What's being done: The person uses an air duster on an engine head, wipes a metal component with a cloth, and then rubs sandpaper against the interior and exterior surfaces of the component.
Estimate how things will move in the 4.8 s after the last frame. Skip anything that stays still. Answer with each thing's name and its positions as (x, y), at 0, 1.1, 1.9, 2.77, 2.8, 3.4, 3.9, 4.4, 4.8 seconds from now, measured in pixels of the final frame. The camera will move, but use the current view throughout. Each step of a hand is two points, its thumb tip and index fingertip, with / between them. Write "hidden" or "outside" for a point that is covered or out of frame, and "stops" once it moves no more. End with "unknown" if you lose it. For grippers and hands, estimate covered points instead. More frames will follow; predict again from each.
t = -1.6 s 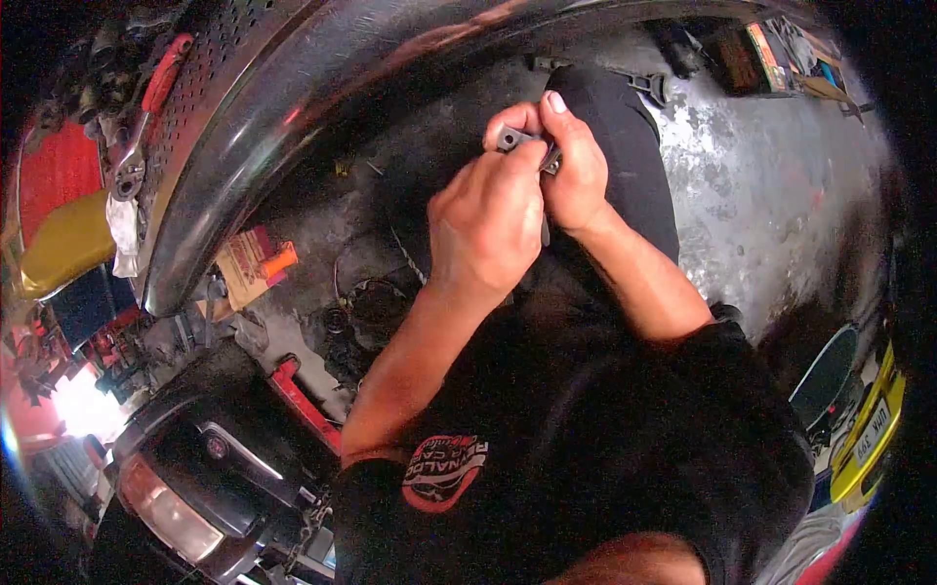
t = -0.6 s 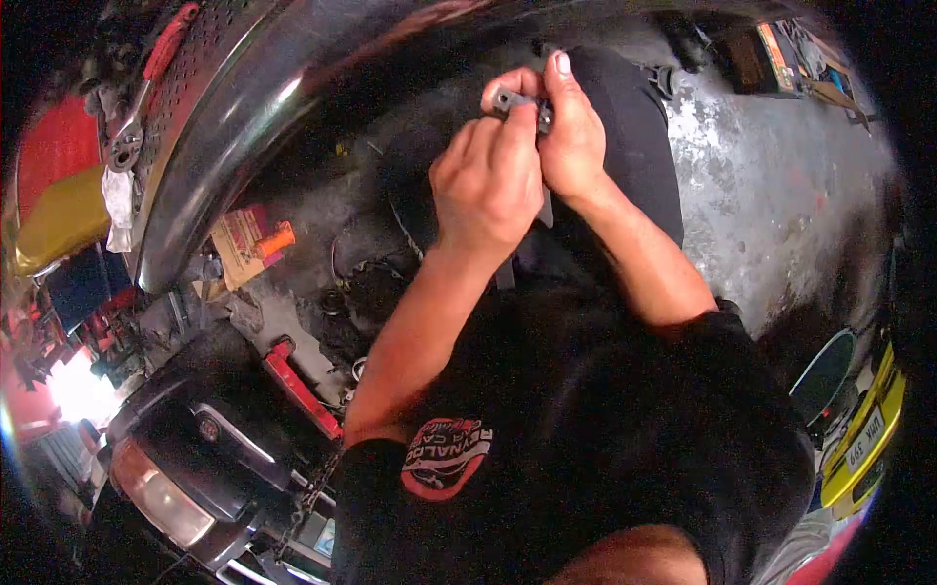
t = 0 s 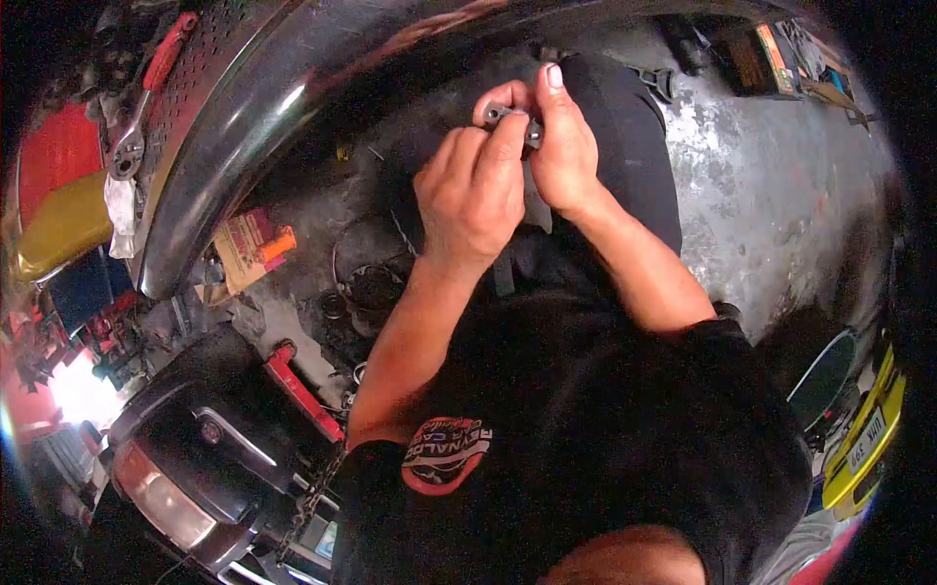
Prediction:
small folded piece of sandpaper: hidden (520, 139) hidden (512, 151) (507, 153) (492, 140) (479, 130) (479, 127) (499, 141)
left hand: (513, 148)/(521, 117) (503, 148)/(506, 114) (470, 126)/(468, 85) (518, 166)/(526, 117) (520, 167)/(527, 118) (504, 160)/(512, 104) (484, 156)/(504, 108) (492, 155)/(497, 108) (450, 152)/(467, 103)
right hand: (556, 63)/(481, 119) (558, 58)/(480, 108) (537, 56)/(475, 112) (549, 60)/(483, 116) (551, 60)/(484, 115) (552, 55)/(483, 106) (549, 55)/(481, 105) (541, 54)/(480, 108) (558, 58)/(488, 102)

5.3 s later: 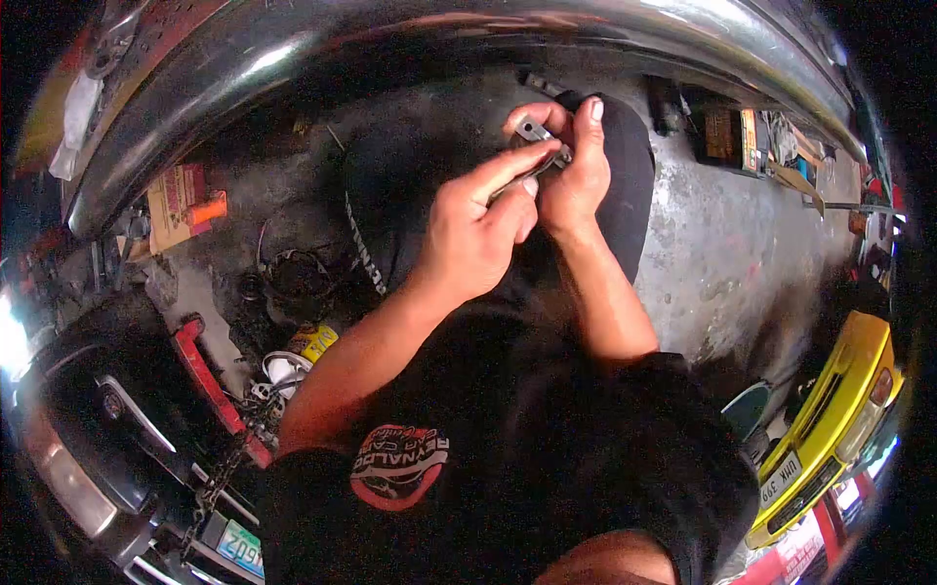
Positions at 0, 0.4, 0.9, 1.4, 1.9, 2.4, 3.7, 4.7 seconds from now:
metal camshaft bearing cap: (543, 142) (539, 139) (529, 134) (515, 127) (531, 138) (542, 148) (517, 156) (544, 156)
small folded piece of sandpaper: (527, 174) (522, 172) (506, 155) (491, 140) (512, 164) (535, 192) hidden (498, 162)
left hand: (529, 196)/(547, 152) (517, 187)/(543, 144) (503, 179)/(534, 141) (488, 170)/(513, 130) (453, 150)/(469, 103) (535, 189)/(548, 151) (514, 182)/(528, 152) (502, 185)/(489, 170)
right hand: (600, 98)/(509, 121) (595, 98)/(505, 125) (580, 93)/(498, 120) (567, 85)/(492, 119) (578, 92)/(497, 120) (591, 104)/(503, 130) (563, 102)/(488, 142) (579, 103)/(503, 148)

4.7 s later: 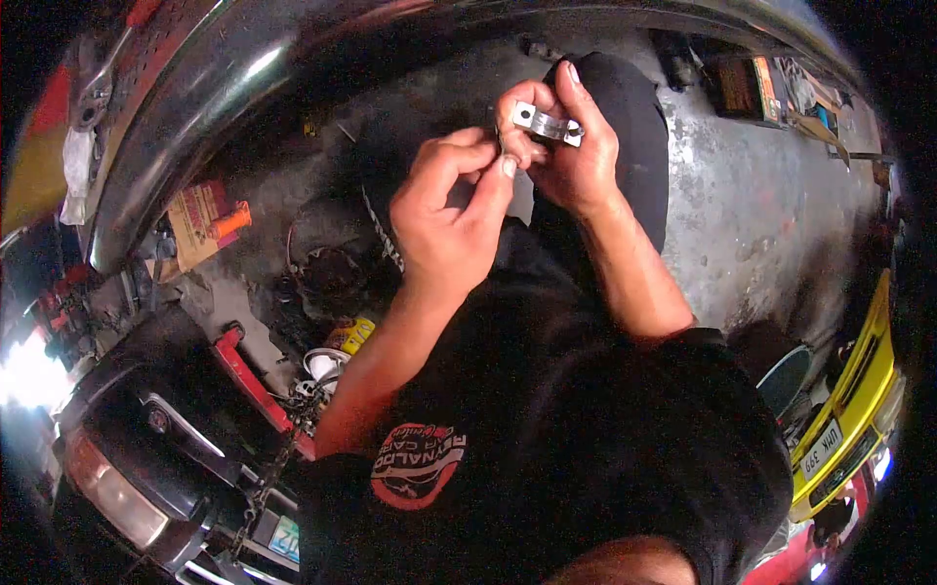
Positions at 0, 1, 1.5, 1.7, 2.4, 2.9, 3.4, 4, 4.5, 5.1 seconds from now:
metal camshaft bearing cap: (546, 124) (541, 129) (535, 133) (534, 129) (528, 130) (528, 122) (529, 122) (532, 119) (526, 113) (528, 108)
small folded piece of sandpaper: (498, 137) (512, 149) (542, 144) hidden hidden hidden hidden hidden hidden hidden
left hand: (506, 161)/(489, 147) (501, 157)/(502, 141) (538, 152)/(541, 131) (541, 145)/(548, 123) (523, 142)/(533, 120) (517, 139)/(535, 118) (517, 144)/(530, 123) (526, 143)/(539, 121) (527, 140)/(535, 115) (526, 129)/(542, 107)
right hand: (574, 64)/(501, 122) (572, 70)/(494, 122) (568, 79)/(494, 123) (566, 78)/(495, 122) (562, 78)/(489, 121) (566, 76)/(500, 100) (567, 75)/(503, 100) (563, 71)/(504, 97) (556, 71)/(500, 94) (563, 66)/(505, 89)

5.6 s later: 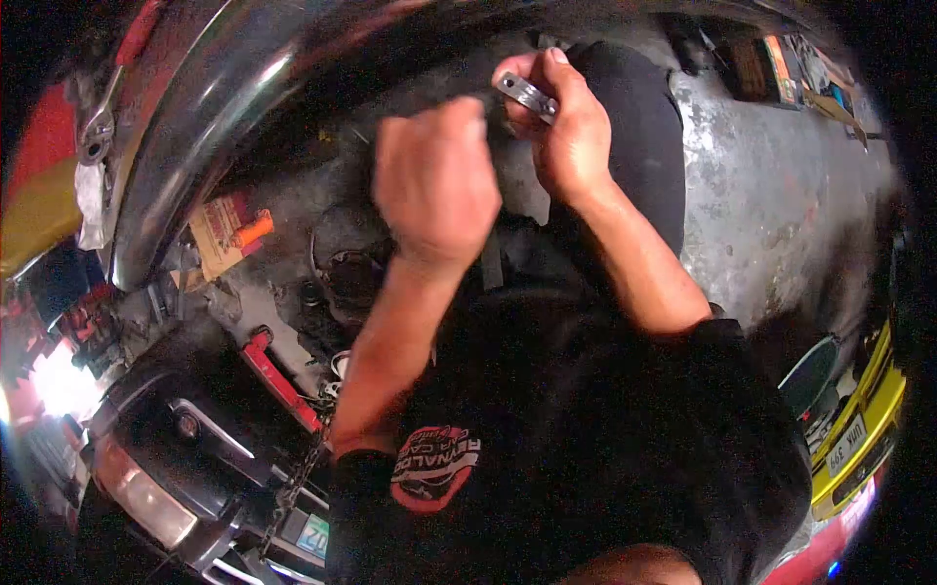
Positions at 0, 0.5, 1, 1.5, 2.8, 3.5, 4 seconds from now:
metal camshaft bearing cap: (527, 97) (524, 111) (521, 112) (529, 113) (512, 119) stops
small folded piece of sandpaper: hidden hidden (485, 130) hidden (459, 155) (443, 152) (433, 150)
left hand: (474, 116)/(474, 97) (523, 136)/(532, 110) (469, 142)/(465, 119) (518, 142)/(522, 118) (471, 156)/(467, 131) (510, 147)/(528, 120) (455, 158)/(457, 138)
right hand: (556, 53)/(497, 84) (553, 62)/(500, 93) (552, 62)/(494, 93) (557, 65)/(501, 96) (542, 68)/(483, 104) (544, 72)/(490, 105) (534, 76)/(483, 109)

